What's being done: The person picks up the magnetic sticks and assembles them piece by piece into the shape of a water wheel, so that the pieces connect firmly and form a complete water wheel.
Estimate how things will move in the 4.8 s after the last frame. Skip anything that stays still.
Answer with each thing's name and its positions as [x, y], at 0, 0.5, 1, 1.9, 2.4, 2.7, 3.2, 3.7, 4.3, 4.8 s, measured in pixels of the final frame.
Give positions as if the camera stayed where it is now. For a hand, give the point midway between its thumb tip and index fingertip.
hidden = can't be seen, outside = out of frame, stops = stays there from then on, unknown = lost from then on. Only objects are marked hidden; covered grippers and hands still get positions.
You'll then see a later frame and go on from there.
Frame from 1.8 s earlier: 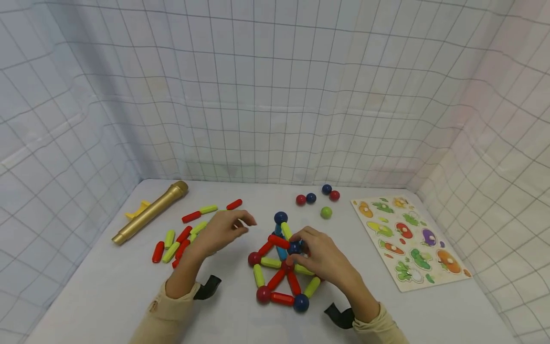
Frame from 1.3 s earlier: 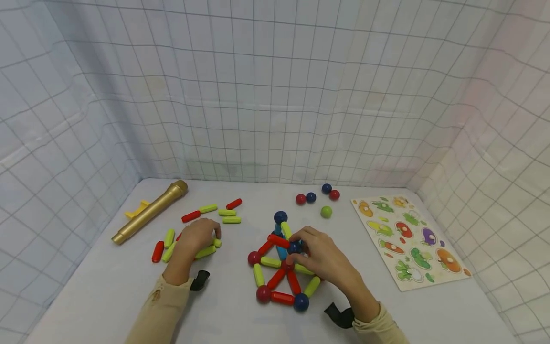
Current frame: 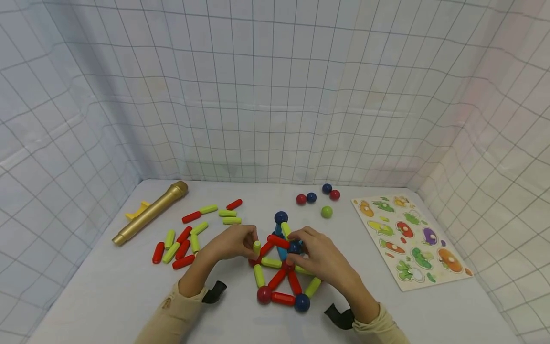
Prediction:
magnetic stick-and-ball wheel structure: [285, 269] [286, 269] [287, 267] [287, 267] [287, 269] [286, 272] [285, 272] [285, 273] [283, 269] [273, 266]
red magnetic stick: [278, 242] [278, 242] [278, 242] [278, 242] [275, 242] [273, 241] [269, 241] [266, 246] [270, 246] [264, 234]
lime green magnetic stick: [257, 248] [256, 251] [255, 251] [254, 252] [254, 251] [254, 251] [255, 251] [254, 254] [251, 254] [254, 233]
lime green magnetic ball: [327, 212] [327, 212] [325, 215] [312, 209] [264, 226] [258, 233] [255, 238] [253, 244] [250, 242] [254, 223]
left hand: [249, 251] [249, 255] [250, 256] [250, 257] [248, 257] [249, 257] [250, 255] [252, 255] [243, 259] [239, 239]
right hand: [279, 249] [273, 246] [302, 212] [297, 208] [253, 228] [247, 236] [243, 242] [249, 245] [278, 255] [268, 252]

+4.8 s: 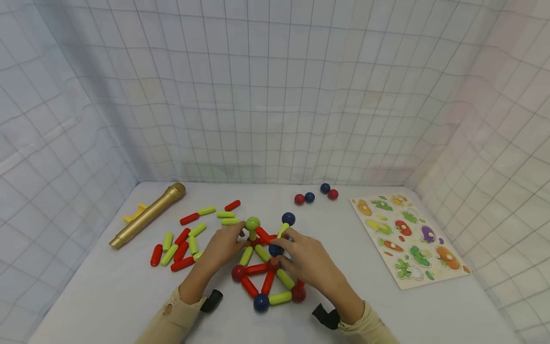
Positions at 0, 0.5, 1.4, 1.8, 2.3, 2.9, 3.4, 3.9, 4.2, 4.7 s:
lime green magnetic stick: hidden [211, 248] [221, 225] [252, 244] [260, 246] stops
red magnetic stick: [182, 264] [182, 264] [182, 264] [191, 259] [200, 255] [210, 249] [223, 243] [238, 252] [241, 259] [239, 263]
left hand: [238, 240] [203, 251] [217, 229] [244, 246] [251, 248] [206, 244] [218, 250] [234, 259] [235, 266] [235, 271]

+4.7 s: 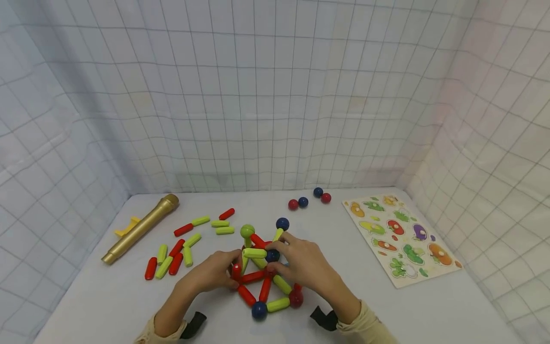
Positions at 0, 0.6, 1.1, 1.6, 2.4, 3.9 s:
lime green magnetic ball: [247, 231] [247, 231] [247, 231] [247, 231] [247, 231] [293, 224]
lime green magnetic stick: [255, 253] [255, 253] [255, 253] [255, 253] hidden [271, 240]
red magnetic stick: [235, 270] [238, 258] [237, 258] [237, 256] [236, 258] [261, 238]
red magnetic ball: [293, 204] [291, 205] [297, 203] [267, 206] [234, 244] [261, 226]
left hand: [231, 279] [235, 264] [234, 265] [234, 263] [236, 259] [231, 229]
right hand: [259, 256] [281, 208] [286, 206] [256, 208] [224, 249] [268, 257]

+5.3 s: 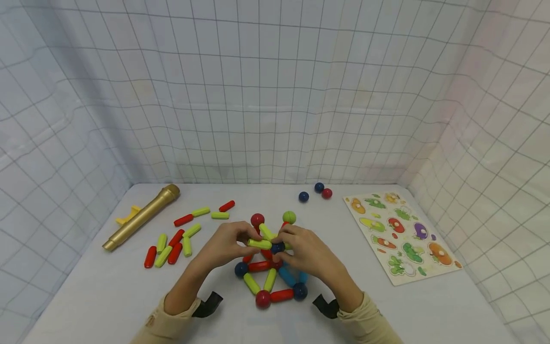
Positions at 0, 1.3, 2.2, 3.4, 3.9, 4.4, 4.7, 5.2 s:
dark blue magnetic ball: [303, 197] [303, 197] [303, 197] [267, 207] [239, 230] [236, 242] stops
lime green magnetic stick: [220, 215] [239, 247] [242, 252] stops
left hand: [251, 246] [233, 248] [238, 256] stops
right hand: [266, 251] [267, 251] [273, 224] [253, 212] [228, 236] [227, 247] [238, 246] [286, 279]

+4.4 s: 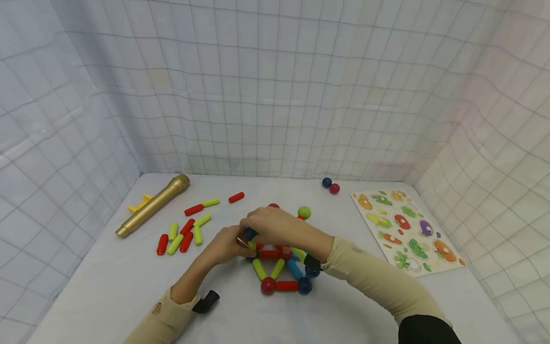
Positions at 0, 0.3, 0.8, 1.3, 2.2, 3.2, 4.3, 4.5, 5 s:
lime green magnetic ball: [304, 212] [304, 212] [304, 212] [304, 212] [304, 212] [304, 212] [304, 212] [304, 212] [292, 210]
red magnetic ball: [273, 206] [273, 206] [273, 206] [273, 206] [273, 206] [273, 206] [273, 206] [275, 208] [265, 222]
dark blue magnetic ball: [249, 233] [251, 234] [251, 235] [251, 235] [252, 235] [252, 235] [252, 235] [252, 235] [261, 260]
lime green magnetic stick: [268, 235] [267, 235] [270, 236] [270, 236] [270, 236] [270, 236] [270, 236] [270, 236] [278, 251]
lime green magnetic stick: [252, 246] [252, 245] [252, 246] [253, 246] [254, 247] [254, 247] [254, 247] [254, 247] [263, 272]
red magnetic stick: [162, 245] [162, 245] [162, 245] [162, 245] [162, 245] hidden [263, 222] [263, 221] [262, 240]
left hand: [247, 245] [248, 243] [247, 246] [248, 245] [220, 238] [179, 221] [257, 215] [264, 205] [258, 219]
right hand: [239, 237] [250, 236] [296, 270] [312, 247] [312, 235] [277, 240] [276, 238] [275, 239] [283, 245]

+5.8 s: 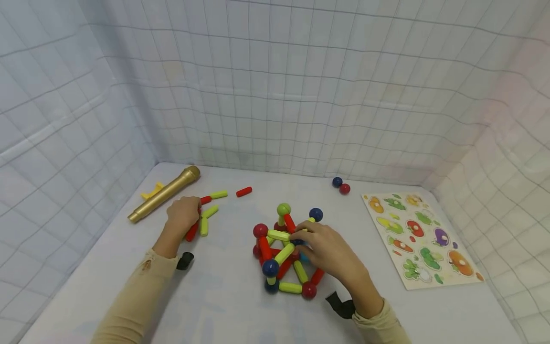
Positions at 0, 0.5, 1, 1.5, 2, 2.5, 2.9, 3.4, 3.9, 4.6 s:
red magnetic stick: [290, 223] [290, 223] [290, 223] [290, 223] [290, 223] [290, 223] [281, 228] stops
lime green magnetic ball: [284, 209] [284, 209] [284, 209] [284, 209] [284, 209] [285, 209] [266, 217] [262, 222] stops
lime green magnetic stick: [279, 235] [279, 235] [279, 235] [279, 235] [279, 235] [279, 235] [278, 245] stops
red magnetic ball: [260, 230] [260, 230] [260, 230] [260, 230] [260, 230] [260, 230] [260, 253] [264, 258] stops
dark blue magnetic ball: [270, 269] [270, 269] [270, 269] [270, 269] [270, 269] [270, 269] [294, 278] [303, 277] stops
lime green magnetic stick: [284, 253] [284, 253] [284, 253] [284, 253] [284, 253] [284, 253] [295, 257] stops
lime green magnetic stick: [271, 280] [271, 280] [271, 280] [271, 280] [271, 280] [271, 280] [293, 290] [300, 288] stops
red magnetic stick: [264, 248] [264, 248] [264, 248] [264, 248] [264, 248] [264, 248] [277, 265] [283, 268] stops
red magnetic stick: hidden hidden [251, 202] [263, 214] [273, 218] [273, 221] [263, 235] stops
red magnetic stick: [192, 231] [192, 231] [192, 231] [192, 231] [192, 231] [192, 231] [192, 231] [193, 237] [206, 216] [270, 208]
left hand: [190, 211] [197, 192] [242, 198] [257, 210] [264, 220] [278, 204] [259, 214] [194, 225] [212, 216] [266, 204]

